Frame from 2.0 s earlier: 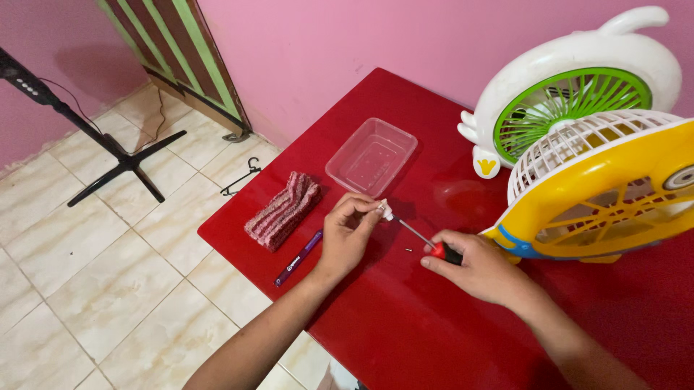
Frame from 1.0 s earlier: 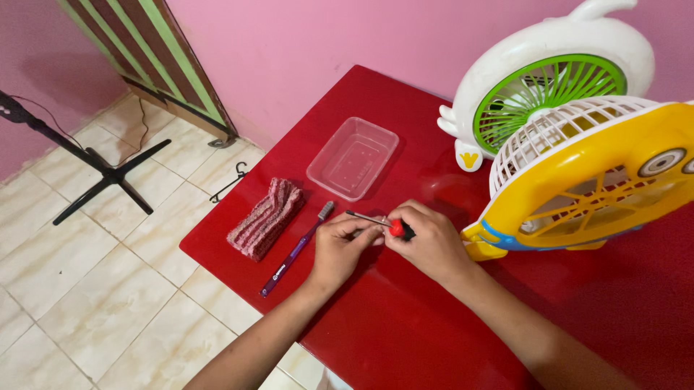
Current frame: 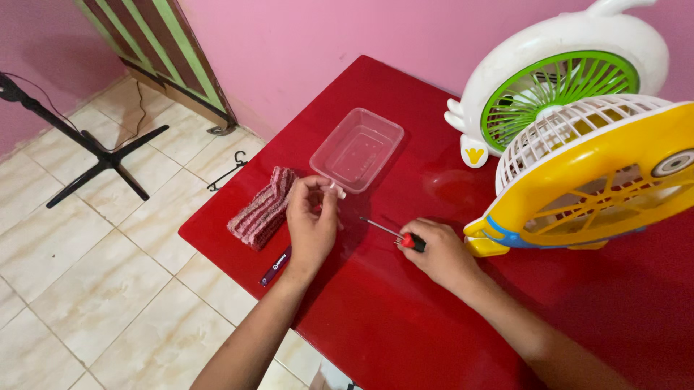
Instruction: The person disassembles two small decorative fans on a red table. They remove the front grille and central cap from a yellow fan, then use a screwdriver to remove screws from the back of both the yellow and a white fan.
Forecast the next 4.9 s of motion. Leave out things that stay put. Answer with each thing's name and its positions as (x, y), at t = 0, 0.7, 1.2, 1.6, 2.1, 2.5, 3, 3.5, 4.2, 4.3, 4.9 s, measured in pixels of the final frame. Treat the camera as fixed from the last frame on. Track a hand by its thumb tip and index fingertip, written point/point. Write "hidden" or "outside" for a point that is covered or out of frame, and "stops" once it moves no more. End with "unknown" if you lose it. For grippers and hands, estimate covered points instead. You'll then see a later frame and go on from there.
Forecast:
red and black screwdriver: (406, 239) (366, 179) (390, 200) (532, 286) outside outside outside outside outside outside (669, 304)
small white plastic part: (336, 192) (330, 199) (356, 205) (482, 274) outside outside outside outside stops
left hand: (334, 190)/(331, 183) (327, 194)/(326, 187) (350, 202)/(355, 194) (477, 268)/(485, 264) outside outside outside outside (635, 344)/(659, 331) (599, 299)/(627, 288) (561, 205)/(570, 142)
right hand: (405, 247)/(406, 237) (364, 183)/(369, 170) (375, 205)/(391, 199) (504, 289)/(521, 273) outside outside outside outside outside outside (659, 314)/(667, 295)

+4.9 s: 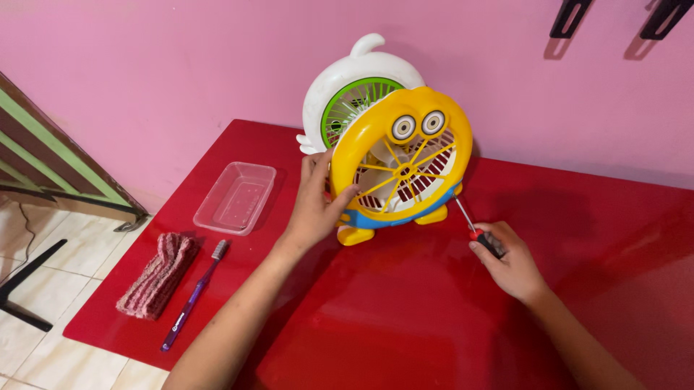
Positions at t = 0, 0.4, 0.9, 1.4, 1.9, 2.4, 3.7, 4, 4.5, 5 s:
red and black screwdriver: (477, 235) (481, 235) (488, 229) (530, 212) (566, 206) (562, 212) (529, 220) (555, 227) (547, 232) (533, 265)
yellow fan with white back grille: (400, 165) (390, 167) (390, 167) (398, 174) (421, 187) (452, 227) (430, 222) (426, 221) (434, 222) (432, 219)
left hand: (357, 190)/(339, 147) (336, 181)/(321, 138) (337, 187)/(312, 146) (355, 210)/(329, 166) (376, 242)/(361, 201) (389, 267)/(406, 260) (366, 259)/(383, 252) (368, 257)/(370, 251) (360, 251)/(374, 241) (400, 282)/(413, 271)
right hand: (474, 245)/(474, 229) (479, 244)/(478, 230) (484, 240)/(482, 224) (513, 214)/(507, 206) (560, 202)/(545, 176) (552, 212)/(532, 200) (515, 222)/(513, 217) (563, 233)/(553, 231) (557, 236)/(542, 236) (560, 282)/(541, 259)

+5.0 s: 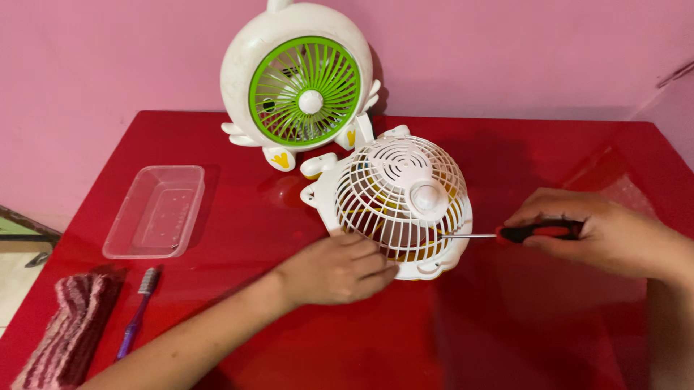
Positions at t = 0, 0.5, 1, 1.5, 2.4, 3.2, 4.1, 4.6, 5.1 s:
red and black screwdriver: (506, 234) (528, 237) (484, 236) (468, 233) (465, 227) (470, 223) (466, 222) (462, 227) (459, 224)
left hand: (376, 282)/(390, 267) (406, 285)/(421, 271) (404, 286)/(423, 272) (412, 291)/(423, 275) (460, 246)/(468, 212) (474, 252)/(464, 209) (467, 249)/(466, 207) (473, 250)/(452, 221) (463, 248)/(453, 232)
right hand: (535, 247)/(514, 226) (547, 243)/(548, 210) (492, 247)/(483, 200) (458, 245)/(462, 202) (472, 242)/(456, 203) (472, 220)/(465, 194) (474, 226)/(469, 186) (466, 235)/(469, 208) (473, 240)/(468, 201)

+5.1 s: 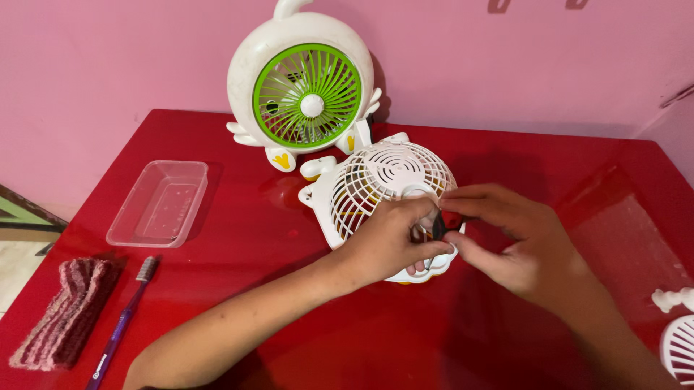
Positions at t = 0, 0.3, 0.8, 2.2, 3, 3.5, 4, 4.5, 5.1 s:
left hand: (447, 247)/(439, 233) (443, 254)/(441, 236) (453, 251)/(440, 234) (457, 257)/(449, 221) (447, 260)/(440, 242) (447, 259)/(440, 236) (451, 253)/(438, 227) (449, 249)/(435, 225) (440, 249)/(430, 228)
right hand: (455, 240)/(451, 201) (460, 237)/(446, 204) (448, 236)/(450, 205) (467, 236)/(460, 204) (473, 241)/(446, 207) (459, 241)/(445, 204) (452, 241)/(444, 200) (455, 235)/(446, 195) (449, 236)/(437, 191)

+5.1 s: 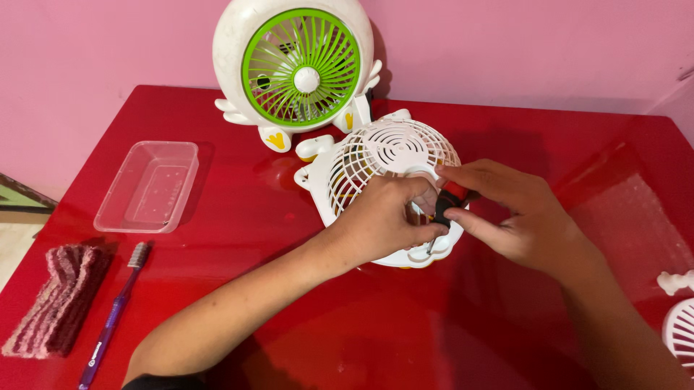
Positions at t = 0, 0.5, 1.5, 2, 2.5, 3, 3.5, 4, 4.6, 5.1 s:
red and black screwdriver: (447, 205) (447, 207) (448, 211) (443, 205) (373, 175) (348, 182) (347, 184) (338, 193) stops
left hand: (443, 231)/(433, 209) (442, 233)/(440, 217) (441, 238)/(432, 221) (438, 233)/(419, 217) (367, 210)/(357, 192) (348, 211)/(338, 196) (347, 212)/(336, 191) (345, 219)/(347, 188) (351, 224)/(342, 184) (345, 221)/(349, 189)
right hand: (453, 218)/(442, 170) (455, 218)/(443, 171) (462, 225)/(443, 181) (454, 223)/(444, 177) (381, 190)/(375, 138) (351, 197)/(339, 151) (343, 189)/(337, 159) (343, 203)/(318, 162) (343, 201)/(327, 166) (345, 197)/(327, 161)

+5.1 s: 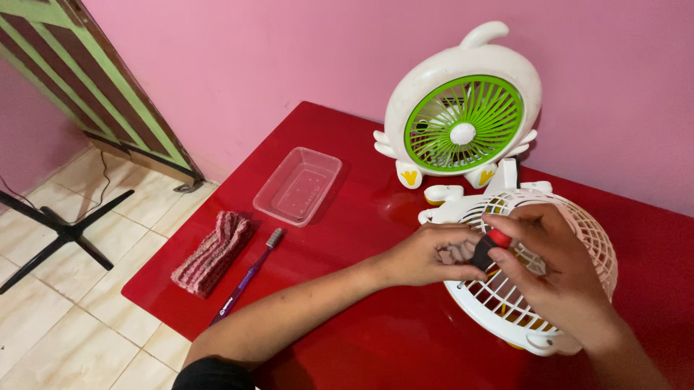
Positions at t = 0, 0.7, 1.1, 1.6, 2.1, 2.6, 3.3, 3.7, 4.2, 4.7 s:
red and black screwdriver: (487, 250) (485, 249) (486, 248) (485, 256) (487, 252) (482, 266) (483, 254) (483, 253) (483, 247) (489, 254)
left hand: (478, 280)/(490, 249) (479, 278)/(489, 251) (483, 279)/(489, 243) (498, 286)/(487, 245) (478, 281)/(485, 252) (491, 301)/(482, 260) (488, 288)/(482, 254) (484, 281)/(493, 261) (494, 281)/(486, 252) (447, 283)/(451, 268)
right hand: (493, 258)/(488, 220) (497, 252)/(485, 219) (491, 254)/(481, 220) (489, 258)/(488, 227) (502, 261)/(491, 220) (488, 276)/(487, 239) (486, 257)/(487, 224) (494, 264)/(489, 229) (486, 257)/(485, 219) (483, 273)/(493, 222)

